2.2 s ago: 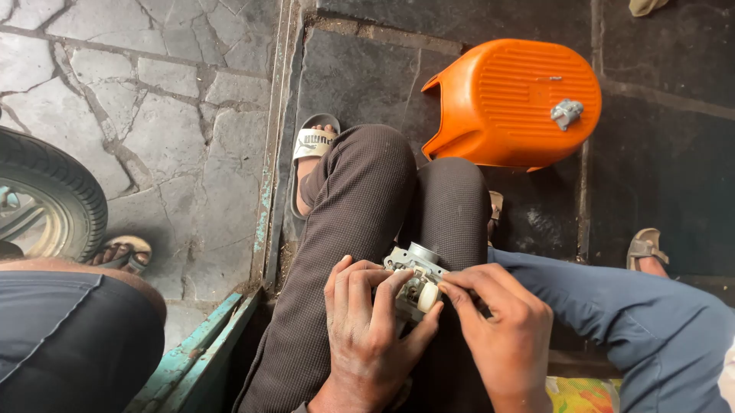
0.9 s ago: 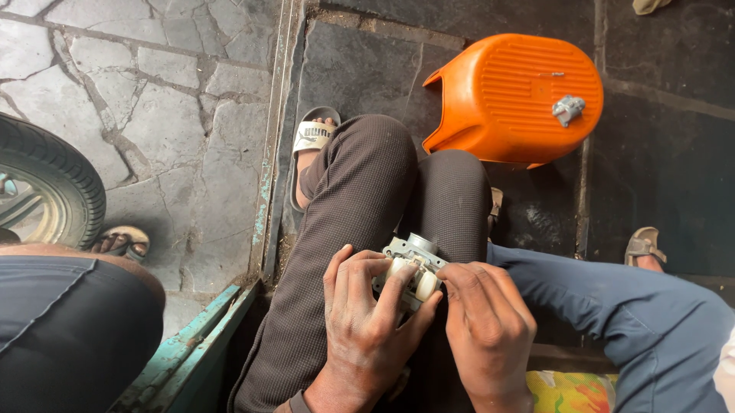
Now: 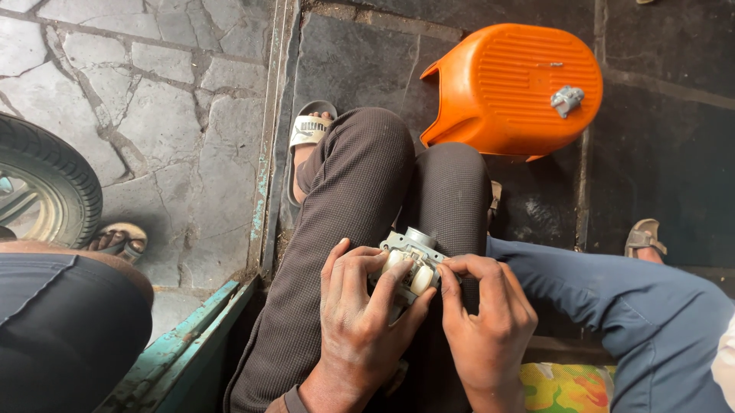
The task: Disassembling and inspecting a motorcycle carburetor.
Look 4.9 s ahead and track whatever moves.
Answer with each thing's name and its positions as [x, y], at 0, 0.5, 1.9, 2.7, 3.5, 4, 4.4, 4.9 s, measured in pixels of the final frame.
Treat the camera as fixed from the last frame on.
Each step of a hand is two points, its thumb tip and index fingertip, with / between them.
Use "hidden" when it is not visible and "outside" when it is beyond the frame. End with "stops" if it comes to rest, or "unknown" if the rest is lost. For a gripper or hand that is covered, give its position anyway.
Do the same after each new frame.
left hand: [431, 294]/[407, 259] [432, 292]/[402, 252] [428, 292]/[411, 251] [433, 291]/[399, 246] [435, 293]/[400, 254] [434, 295]/[398, 254] stops
right hand: [442, 267]/[460, 264] [443, 264]/[459, 265] [442, 260]/[453, 254] [443, 264]/[433, 240] [444, 262]/[429, 242] [442, 261]/[419, 235] [437, 260]/[412, 238] [436, 263]/[406, 239]

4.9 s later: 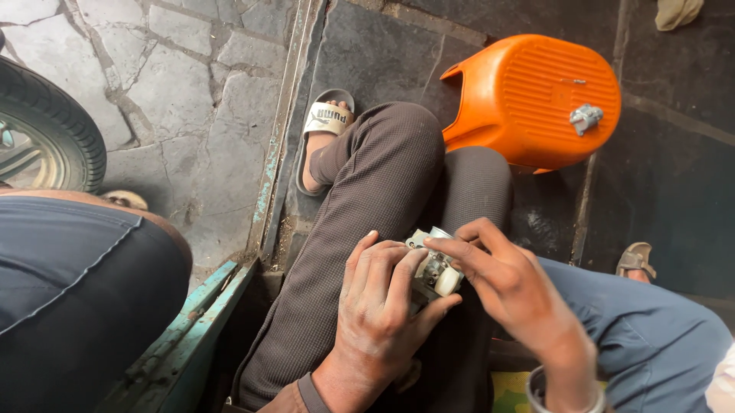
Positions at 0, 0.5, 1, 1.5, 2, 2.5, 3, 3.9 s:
left hand: [455, 300]/[422, 247] [459, 302]/[423, 250] [462, 308]/[431, 248] [418, 278]/[398, 217] [395, 260]/[399, 217] [415, 245]/[425, 221] [402, 249]/[427, 223] [454, 316]/[407, 257]
right hand: [459, 264]/[433, 237] [458, 270]/[436, 248] [467, 269]/[443, 246] [462, 276]/[457, 216] [418, 304]/[454, 230] [418, 310]/[482, 250] [421, 310]/[457, 294] [460, 272]/[439, 247]

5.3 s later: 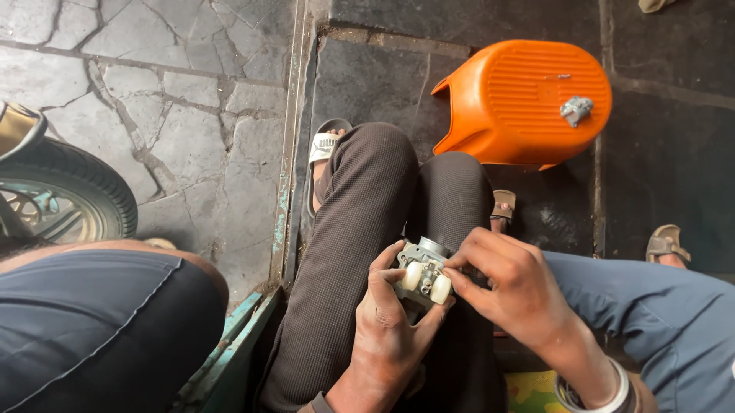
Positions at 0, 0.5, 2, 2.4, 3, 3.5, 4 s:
grey metal carburetor body: [424, 276] [421, 275] [422, 286] [420, 285] [420, 270] [415, 273] [398, 267]
cream plastic twin float: [426, 282] [424, 281] [421, 291] [421, 291] [420, 277] [415, 274] [396, 274]
left hand: [448, 298]/[397, 260] [449, 300]/[395, 250] [422, 326]/[406, 257] [381, 320]/[398, 277] [390, 318]/[401, 300] [362, 324]/[346, 303] [376, 305]/[397, 221]
right hand: [444, 274]/[454, 264] [444, 271]/[450, 263] [484, 283]/[489, 240] [418, 320]/[442, 278] [426, 312]/[424, 300] [458, 375]/[480, 340] outside

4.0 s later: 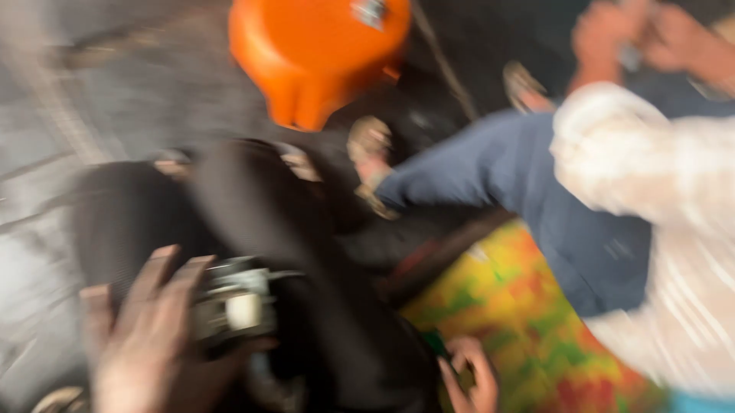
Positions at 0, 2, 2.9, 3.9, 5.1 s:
grey metal carburetor body: [233, 303] hidden [256, 317] [252, 311] [253, 323]
cream plastic twin float: [235, 311] hidden [302, 343] [298, 338] [266, 334]
green-handled screwdriver: [436, 346] [433, 319] [376, 299] [393, 291] hidden
right hand: [443, 359]/[459, 367] [443, 344]/[447, 325] [398, 304]/[396, 297] [408, 294]/[398, 290] unknown

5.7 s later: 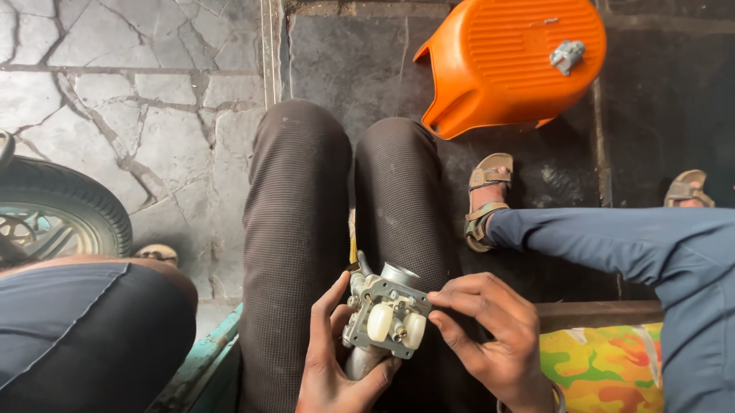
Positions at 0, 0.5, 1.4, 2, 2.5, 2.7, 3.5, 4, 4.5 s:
grey metal carburetor body: [387, 315] [392, 314] [388, 308] [389, 308] [387, 309] [388, 308] [388, 296] stops
cream plastic twin float: [396, 325] [398, 319] [389, 315] [389, 312] [390, 316] [395, 323] [429, 369] [422, 365] [414, 351]
thin metal float pin: hidden hidden hidden [436, 302] [465, 311] [472, 307] hidden hidden hidden
small metal needle valve: hidden hidden hidden hidden hidden hidden [434, 353] [427, 349] [420, 338]
left hand: [394, 360]/[341, 274] [392, 364]/[350, 275] [417, 337]/[360, 289] [419, 324]/[360, 281] [411, 323]/[365, 284] [414, 329]/[368, 289] [445, 365]/[397, 318] [426, 352]/[399, 305] [385, 342]/[394, 298]
right hand: [430, 313]/[437, 293] [423, 305]/[436, 299] [421, 304]/[433, 300] [441, 308]/[453, 305] [468, 318]/[467, 313] [483, 319]/[487, 318] [466, 345]/[429, 349] [446, 338]/[435, 347] [440, 330]/[426, 333]

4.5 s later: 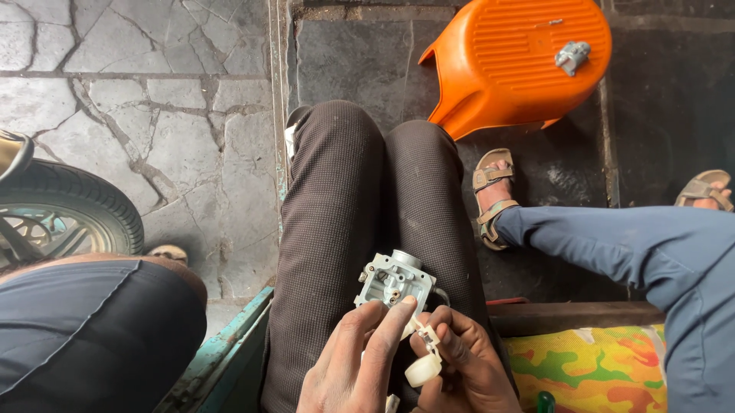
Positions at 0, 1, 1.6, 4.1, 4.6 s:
cream plastic twin float: [420, 350] [438, 376] [440, 383] [433, 356] [432, 363]
small metal needle valve: [426, 336] [491, 305] [461, 351] hidden hidden
left hand: [391, 341]/[400, 297] [388, 350]/[421, 342] [397, 352]/[435, 332] [398, 354]/[391, 327] [390, 371]/[391, 330]
right hand: [445, 328]/[431, 331] [510, 300]/[485, 300] [483, 329]/[454, 331] [465, 340]/[446, 341] [461, 342]/[444, 343]

